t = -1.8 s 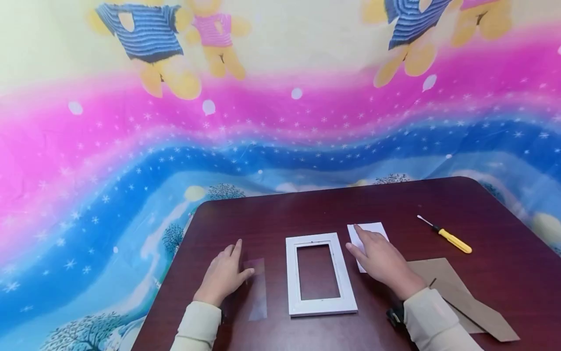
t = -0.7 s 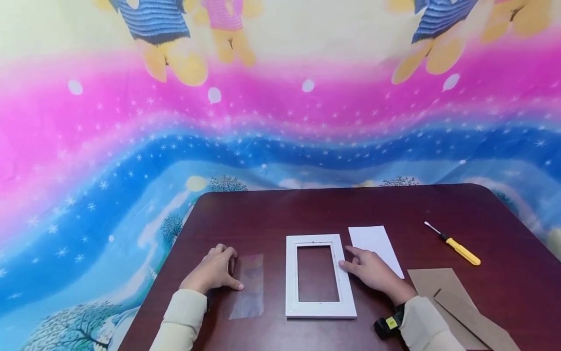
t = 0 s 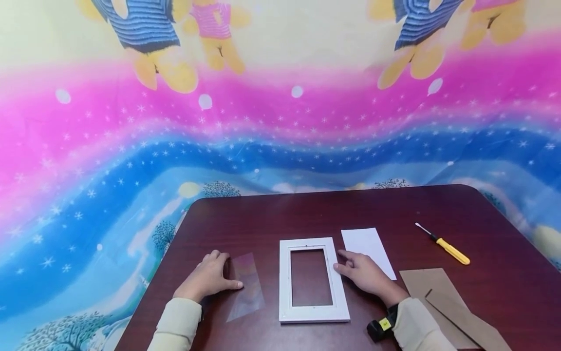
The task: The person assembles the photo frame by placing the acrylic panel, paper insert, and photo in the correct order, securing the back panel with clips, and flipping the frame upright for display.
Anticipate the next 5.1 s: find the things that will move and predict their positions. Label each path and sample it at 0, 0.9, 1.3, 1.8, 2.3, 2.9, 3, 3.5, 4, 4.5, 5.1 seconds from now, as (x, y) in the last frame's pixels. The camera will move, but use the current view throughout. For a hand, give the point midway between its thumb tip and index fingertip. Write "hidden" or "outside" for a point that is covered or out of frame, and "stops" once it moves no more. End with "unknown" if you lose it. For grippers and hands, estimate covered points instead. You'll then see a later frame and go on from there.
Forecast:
clear acrylic panel: (245, 286) (247, 280) (248, 277) (249, 275) (246, 277) (244, 276) (242, 275) (241, 271) (246, 266) (248, 259) (249, 244)
left hand: (238, 274) (236, 272) (250, 268) (253, 261) (251, 260) (248, 250) (246, 248) (233, 246) (234, 250) (233, 242) (232, 237)

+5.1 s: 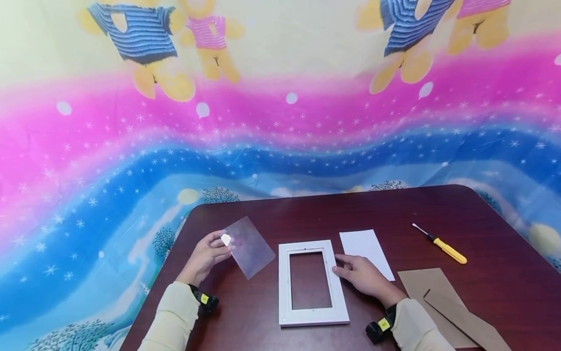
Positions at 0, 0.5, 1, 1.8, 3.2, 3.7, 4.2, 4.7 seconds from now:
clear acrylic panel: (248, 248) (251, 245) (252, 243) (253, 245) (257, 256) (259, 258) (268, 262) (274, 265)
left hand: (231, 241) (237, 239) (240, 236) (239, 240) (242, 254) (246, 257) (252, 261) (259, 263)

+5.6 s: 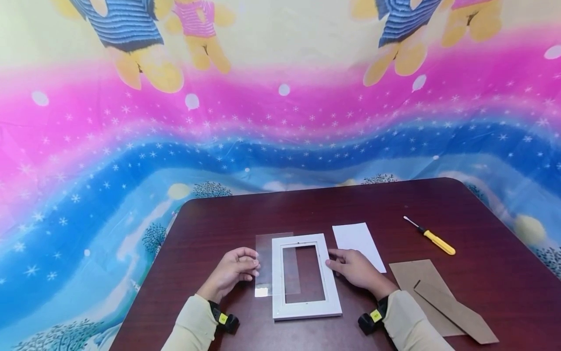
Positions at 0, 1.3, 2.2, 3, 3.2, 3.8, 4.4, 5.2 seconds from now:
clear acrylic panel: (276, 264) (290, 267) (300, 270) (304, 272) stops
left hand: (260, 261) (274, 263) (281, 264) (284, 266) stops

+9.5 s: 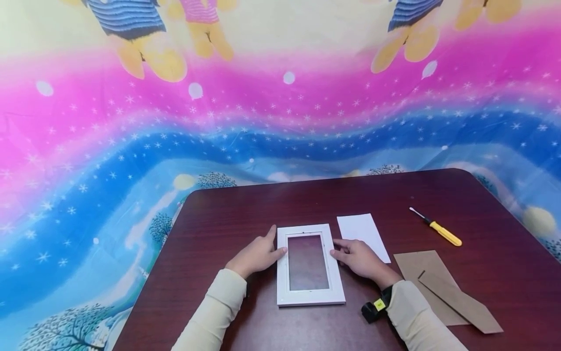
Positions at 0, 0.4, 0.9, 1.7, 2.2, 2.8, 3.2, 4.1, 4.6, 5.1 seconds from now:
right hand: (333, 247) (334, 247) (333, 247) (333, 247) (341, 239) (350, 233) (354, 228) (365, 219) stops

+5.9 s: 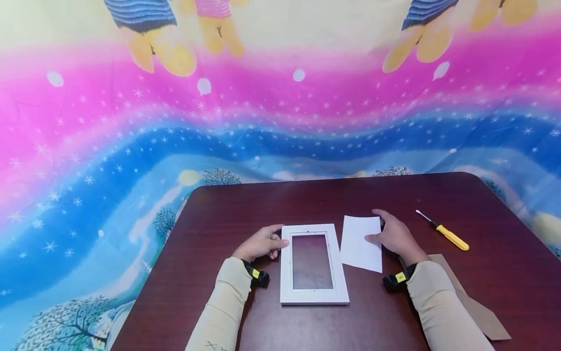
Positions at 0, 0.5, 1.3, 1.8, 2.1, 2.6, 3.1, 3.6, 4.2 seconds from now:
white paper sheet: (361, 243) (362, 239) (363, 236) (365, 233) (368, 226) (366, 228) (358, 225) (354, 227) (344, 232)
right hand: (374, 224) (376, 219) (379, 221) (382, 218) (386, 215) (386, 216) (381, 217) (372, 219) (364, 223)

